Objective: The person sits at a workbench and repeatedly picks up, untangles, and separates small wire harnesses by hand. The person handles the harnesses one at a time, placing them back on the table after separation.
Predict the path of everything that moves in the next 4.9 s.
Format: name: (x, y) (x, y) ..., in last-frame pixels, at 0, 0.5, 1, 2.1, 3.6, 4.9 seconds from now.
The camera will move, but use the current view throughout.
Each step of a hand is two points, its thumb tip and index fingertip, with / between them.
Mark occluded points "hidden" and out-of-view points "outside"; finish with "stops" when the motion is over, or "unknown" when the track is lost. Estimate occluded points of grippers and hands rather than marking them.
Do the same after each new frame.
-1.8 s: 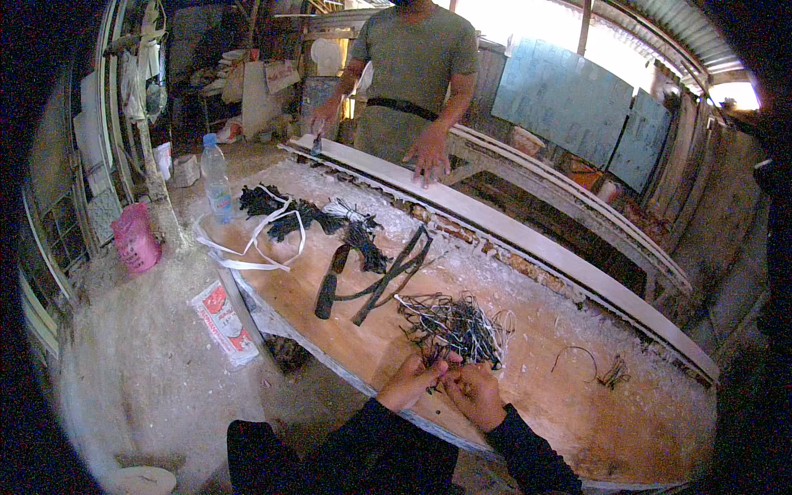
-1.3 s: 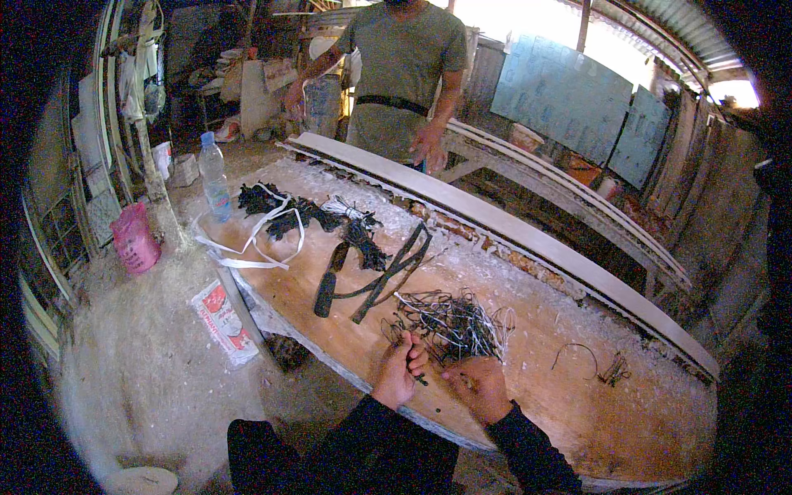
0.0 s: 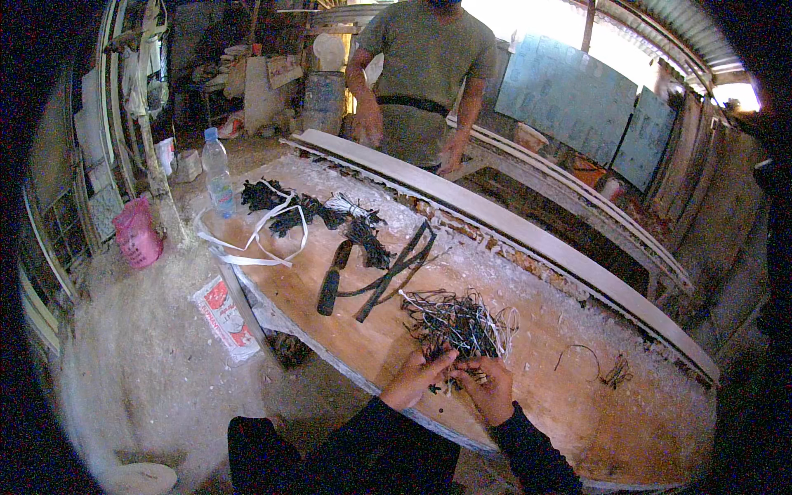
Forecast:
small bundle of black and white looped wires: (438, 365) (426, 359) (432, 365) (398, 350) (432, 368) (417, 351)
left hand: (455, 355)/(455, 353) (432, 341)/(437, 344) (434, 343)/(449, 346) (384, 328)/(401, 343) (451, 360)/(456, 358) (423, 333)/(437, 334)
right hand: (459, 373)/(462, 366) (471, 362)/(476, 358) (462, 371)/(470, 369) (492, 351)/(492, 346) (458, 391)/(449, 387) (452, 385)/(445, 374)

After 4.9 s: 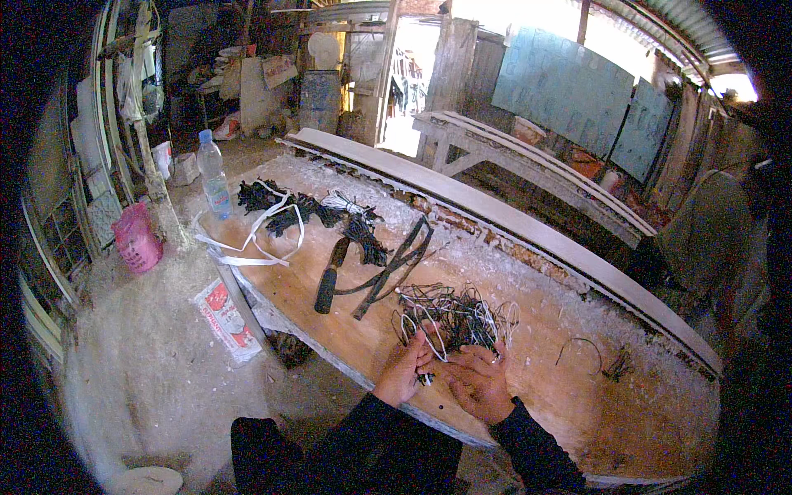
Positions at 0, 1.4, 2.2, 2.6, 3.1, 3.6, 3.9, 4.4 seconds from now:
small bundle of black and white looped wires: (416, 348) (426, 358) (409, 348) (423, 355) (427, 357) (427, 359) (409, 348) (391, 342)
left hand: (422, 330)/(436, 331) (434, 342)/(443, 341) (412, 331)/(421, 326) (443, 352)/(439, 347) (443, 350)/(443, 344) (424, 335)/(435, 349) (401, 326)/(416, 346) (380, 327)/(399, 351)
right hand: (452, 381)/(445, 371) (450, 385)/(448, 374) (489, 383)/(492, 387) (462, 371)/(467, 354) (454, 380)/(454, 369) (442, 388)/(438, 372) (455, 377)/(454, 364) (459, 371)/(465, 367)

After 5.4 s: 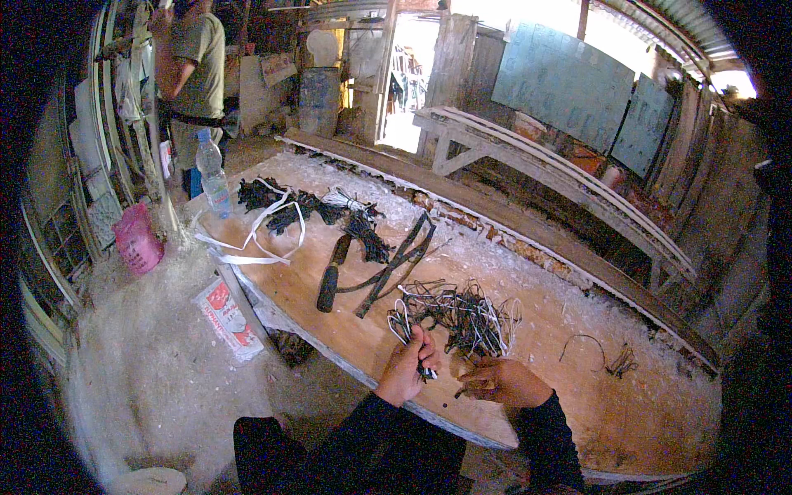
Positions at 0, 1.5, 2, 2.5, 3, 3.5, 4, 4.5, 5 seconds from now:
small bundle of black and white looped wires: (412, 345) (432, 352) (433, 352) (429, 352) (407, 342) (414, 343) (428, 349) (437, 358) (402, 344)
left hand: (414, 326)/(425, 344) (443, 336)/(464, 347) (445, 346)/(462, 352) (434, 335)/(444, 352) (409, 324)/(419, 344) (428, 332)/(442, 331) (443, 341)/(459, 341) (447, 348)/(454, 359) (401, 326)/(409, 340)
right hand: (473, 391)/(463, 385) (481, 364)/(491, 350) (451, 394)/(432, 384) (440, 402)/(429, 391) (482, 356)/(491, 353) (489, 352)/(490, 351) (473, 366)/(479, 366) (454, 375)/(457, 373) (448, 382)/(447, 365)

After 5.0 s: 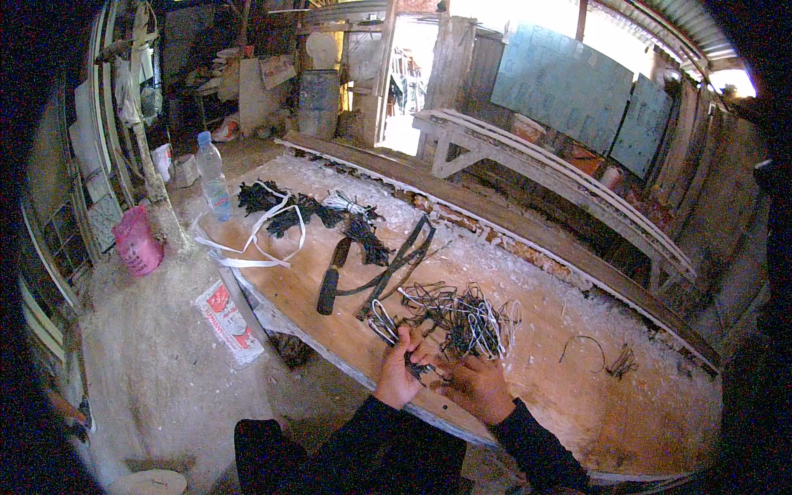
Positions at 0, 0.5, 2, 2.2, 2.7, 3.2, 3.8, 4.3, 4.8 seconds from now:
small bundle of black and white looped wires: (402, 346) (406, 346) (414, 347) (414, 346) (431, 357) (434, 360) (427, 353) (432, 361) (436, 364)
left hand: (401, 328)/(409, 343) (420, 333)/(429, 326) (395, 327)/(422, 352) (393, 327)/(422, 351) (436, 339)/(456, 341) (449, 351)/(452, 348) (426, 334)/(438, 348) (438, 342)/(446, 341) (437, 342)/(453, 349)
right hand: (449, 384)/(447, 367) (472, 366)/(472, 361) (487, 346)/(492, 341) (494, 341)/(497, 339) (476, 357)/(481, 355) (459, 374)/(461, 368) (462, 370)/(460, 365) (500, 353)/(499, 354) (459, 377)/(459, 374)

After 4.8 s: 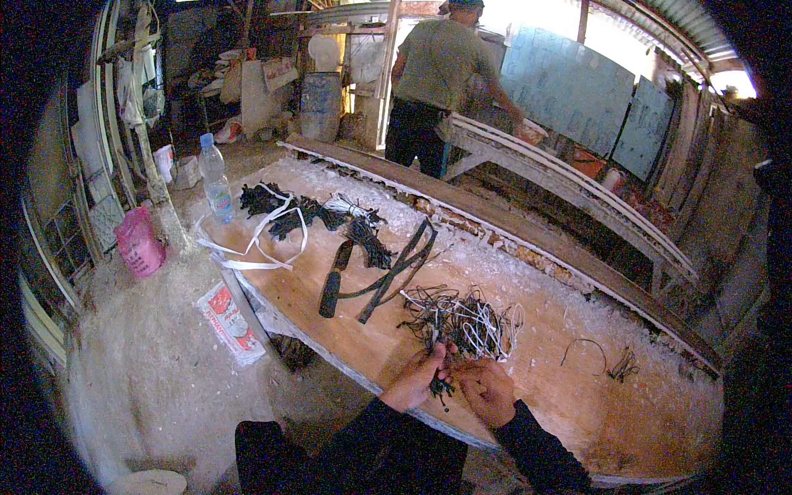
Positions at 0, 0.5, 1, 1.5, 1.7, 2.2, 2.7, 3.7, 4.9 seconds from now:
small bundle of black and white looped wires: (438, 368) (443, 369) (437, 359) (421, 354) (423, 355) (430, 354) (432, 356) (442, 367) (434, 363)
left hand: (439, 346)/(455, 352) (445, 346)/(460, 357) (439, 342)/(444, 362) (396, 330)/(430, 351) (396, 331)/(427, 350) (418, 334)/(436, 347) (425, 335)/(439, 346) (445, 355)/(453, 363) (444, 349)/(453, 357)
right hand: (461, 380)/(461, 377) (459, 381)/(455, 367) (440, 395)/(436, 382) (438, 403)/(433, 393) (491, 356)/(492, 351) (524, 335)/(524, 335) (504, 343)/(511, 344) (456, 380)/(455, 379) (458, 385)/(455, 382)

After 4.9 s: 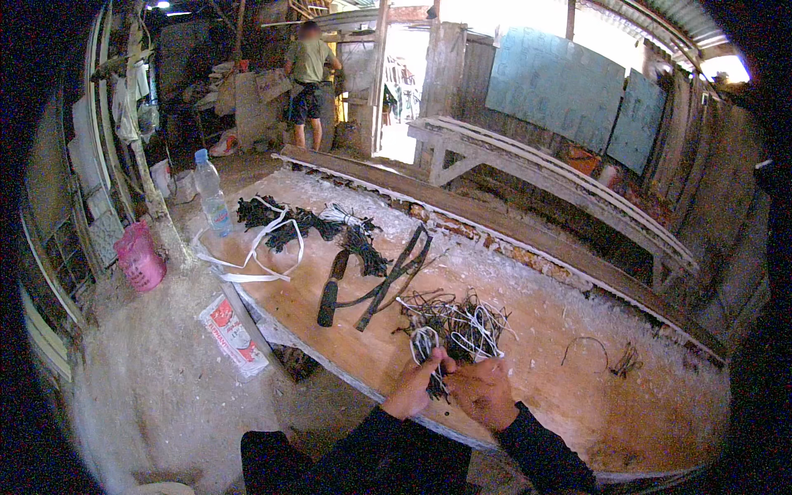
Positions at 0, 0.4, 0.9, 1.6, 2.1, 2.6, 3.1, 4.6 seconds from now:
small bundle of black and white looped wires: (432, 364) (417, 355) (421, 351) (435, 362) (437, 362) (419, 352) (416, 348) (441, 363)
left hand: (442, 350)/(451, 358) (400, 336)/(425, 352) (403, 334)/(432, 347) (438, 353)/(452, 347) (443, 358)/(450, 360) (425, 341)/(431, 349) (419, 337)/(426, 348) (460, 366)/(461, 359)
right hand: (457, 385)/(454, 382) (497, 348)/(502, 341) (512, 334)/(516, 331) (459, 374)/(461, 363) (454, 379)/(454, 373) (484, 354)/(486, 352) (487, 352)/(491, 342) (454, 385)/(461, 383)

